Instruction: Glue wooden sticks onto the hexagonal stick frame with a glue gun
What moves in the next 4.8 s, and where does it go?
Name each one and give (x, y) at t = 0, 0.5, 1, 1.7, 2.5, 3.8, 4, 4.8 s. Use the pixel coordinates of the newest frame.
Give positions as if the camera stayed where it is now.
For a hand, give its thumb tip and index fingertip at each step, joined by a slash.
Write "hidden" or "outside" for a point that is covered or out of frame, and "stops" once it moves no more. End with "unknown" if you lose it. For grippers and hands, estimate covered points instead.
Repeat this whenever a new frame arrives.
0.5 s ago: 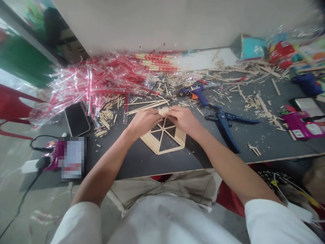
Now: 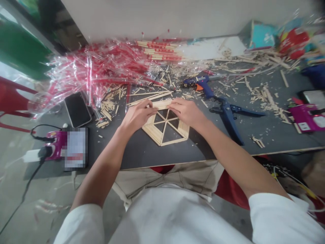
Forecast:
hexagonal wooden stick frame: (166, 121) (166, 121) (166, 120) (166, 126) (169, 126) (176, 115) stops
left hand: (156, 113)/(158, 112) (156, 112)/(158, 112) (152, 108)/(155, 106) (151, 109)/(153, 103) (160, 108)/(156, 118) (168, 109)/(164, 114) (170, 111)/(164, 115) (171, 114)/(163, 117)
right hand: (170, 108)/(166, 111) (171, 108)/(167, 110) (182, 100)/(184, 105) (169, 128)/(169, 103) (174, 119)/(166, 106) (171, 112)/(171, 117) (171, 113)/(171, 119) (169, 112)/(165, 113)

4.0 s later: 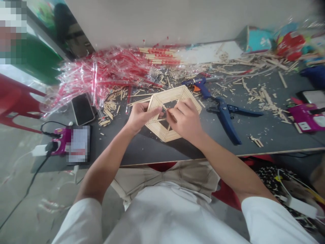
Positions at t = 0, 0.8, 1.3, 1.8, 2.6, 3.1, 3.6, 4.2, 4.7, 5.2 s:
hexagonal wooden stick frame: (172, 113) (171, 113) (171, 115) (170, 115) (169, 118) (169, 119) (170, 118) (169, 124) stops
left hand: (166, 109)/(161, 113) (166, 111)/(160, 115) (167, 111)/(161, 115) (166, 111)/(160, 115) (165, 112)/(161, 112) (164, 112)/(161, 113) (163, 111)/(159, 107) (160, 115)/(156, 100) (151, 106)/(161, 105) (148, 103)/(152, 107)
right hand: (167, 111)/(168, 118) (165, 111)/(162, 111) (165, 111)/(163, 113) (165, 111)/(163, 114) (163, 111)/(163, 115) (164, 112)/(164, 116) (165, 111)/(165, 116) (170, 110)/(171, 104) (169, 119)/(171, 109) (171, 115)/(172, 110)

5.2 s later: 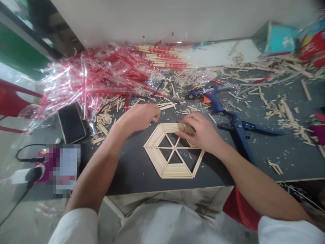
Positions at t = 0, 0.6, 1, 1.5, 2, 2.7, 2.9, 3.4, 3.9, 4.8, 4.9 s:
left hand: (150, 118)/(154, 122) (105, 91)/(110, 86) (111, 97)/(118, 99) (97, 88)/(102, 96) unknown
right hand: (176, 132)/(178, 125) (195, 115)/(191, 116) (189, 118)/(186, 119) (188, 119)/(186, 120) (188, 120)/(185, 122) (188, 120)/(185, 122) (189, 120)/(185, 122) (188, 121)/(185, 123) (187, 122)/(184, 123) (179, 157)/(182, 154) (178, 151)/(180, 152)

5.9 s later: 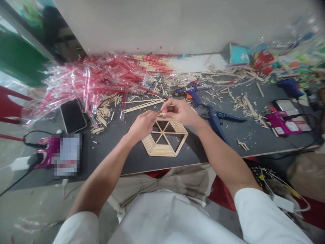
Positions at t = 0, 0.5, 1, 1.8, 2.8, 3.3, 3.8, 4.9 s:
right hand: (162, 117)/(164, 111) (163, 115)/(163, 110) (164, 111)/(163, 106) (165, 111)/(162, 108) (172, 101)/(173, 108) (237, 83)/(221, 84) unknown

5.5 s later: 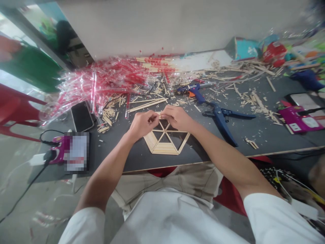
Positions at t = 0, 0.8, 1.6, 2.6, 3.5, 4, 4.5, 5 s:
right hand: (161, 117)/(160, 120) (162, 116)/(162, 121) (165, 112)/(168, 122) (161, 114)/(170, 123) (162, 115)/(169, 124) (162, 115)/(171, 124) (162, 121)/(165, 126) (162, 120)/(164, 125)

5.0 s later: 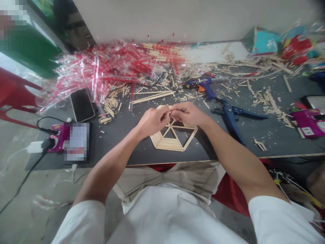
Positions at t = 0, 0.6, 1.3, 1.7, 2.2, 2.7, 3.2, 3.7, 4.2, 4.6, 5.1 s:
hexagonal wooden stick frame: (170, 126) (170, 126) (170, 126) (172, 128) (170, 130) (170, 130) (170, 130) (170, 131) (170, 126) (170, 126) (168, 115)
left hand: (166, 116)/(164, 121) (141, 92)/(140, 83) (162, 117)/(165, 109) (161, 118)/(163, 112) (164, 115)/(162, 118) (165, 119)/(163, 120) (165, 118)/(163, 121) (160, 120)/(163, 112) (161, 117)/(164, 109) (158, 120)/(167, 111) (158, 109)/(162, 100)
right hand: (169, 113)/(170, 119) (173, 105)/(168, 112) (170, 114)/(170, 117) (170, 116)/(170, 119) (165, 118)/(166, 122) (169, 117)/(167, 117) (174, 117)/(174, 117) (177, 117)/(174, 118) (175, 112)/(174, 114) (175, 111)/(177, 114) (176, 104)/(177, 106)

